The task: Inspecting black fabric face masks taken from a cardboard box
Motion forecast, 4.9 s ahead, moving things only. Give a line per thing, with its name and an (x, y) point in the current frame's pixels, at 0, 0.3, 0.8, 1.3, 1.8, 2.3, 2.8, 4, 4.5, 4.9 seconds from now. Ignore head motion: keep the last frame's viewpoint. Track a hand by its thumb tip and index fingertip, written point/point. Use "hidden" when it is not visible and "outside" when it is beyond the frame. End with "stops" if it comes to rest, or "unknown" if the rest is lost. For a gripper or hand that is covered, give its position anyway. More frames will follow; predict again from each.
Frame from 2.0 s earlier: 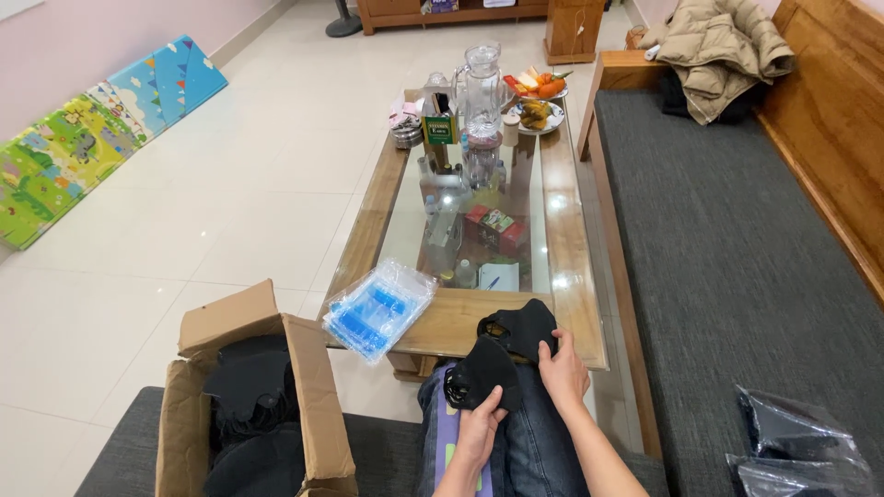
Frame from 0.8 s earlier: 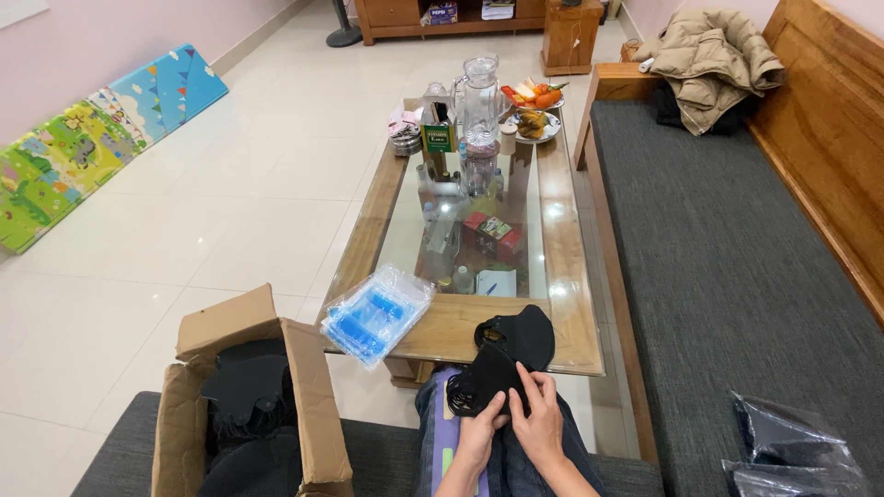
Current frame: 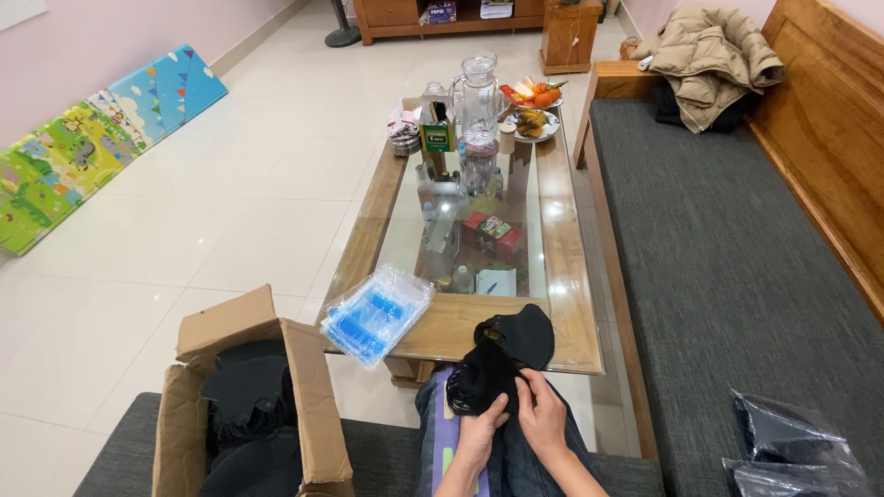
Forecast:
black fabric face mask: (496, 371) (501, 335) (523, 331) (523, 332) (525, 332) (525, 332) (525, 332) (525, 332) (525, 332) hidden
black fabric face mask: hidden hidden hidden hidden hidden hidden hidden (492, 375) (495, 375) (502, 335)
right hand: (520, 381)/(519, 372) (526, 348)/(527, 345) (541, 343)/(545, 345) (539, 345)/(548, 337) (508, 385)/(513, 365) (512, 386)/(517, 359) (509, 383)/(515, 356) (509, 382)/(513, 372) (521, 390)/(520, 379) (524, 350)/(524, 349)

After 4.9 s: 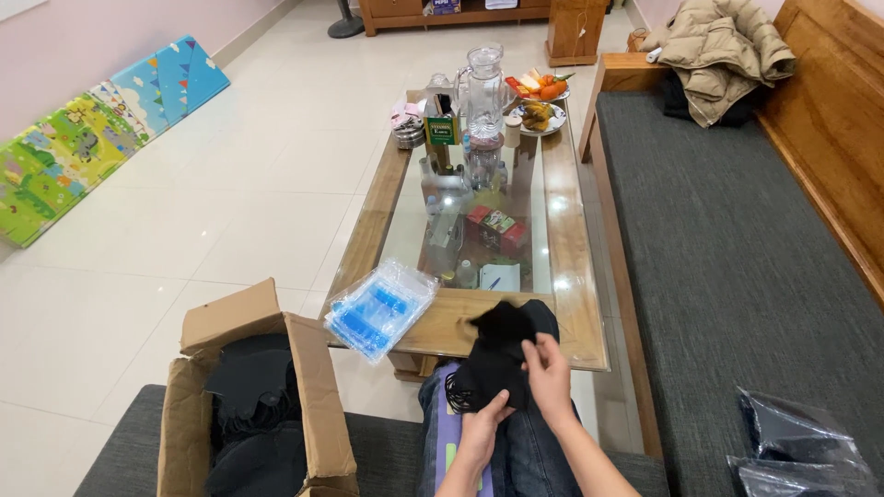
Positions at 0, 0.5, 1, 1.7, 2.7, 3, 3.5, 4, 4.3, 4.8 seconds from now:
black fabric face mask: (504, 330) (526, 323) (527, 328) (527, 328) (527, 328) (527, 328) hidden hidden hidden hidden
black fabric face mask: hidden hidden hidden hidden (499, 364) (502, 363) (508, 326) (527, 330) stops
right hand: (526, 345)/(526, 344) (544, 340)/(549, 336) (527, 356)/(534, 343) (507, 370)/(509, 340) (516, 387)/(516, 379) (519, 386)/(518, 378) (529, 343)/(531, 346) (544, 347)/(554, 335) (542, 347)/(549, 331) (513, 387)/(515, 361)

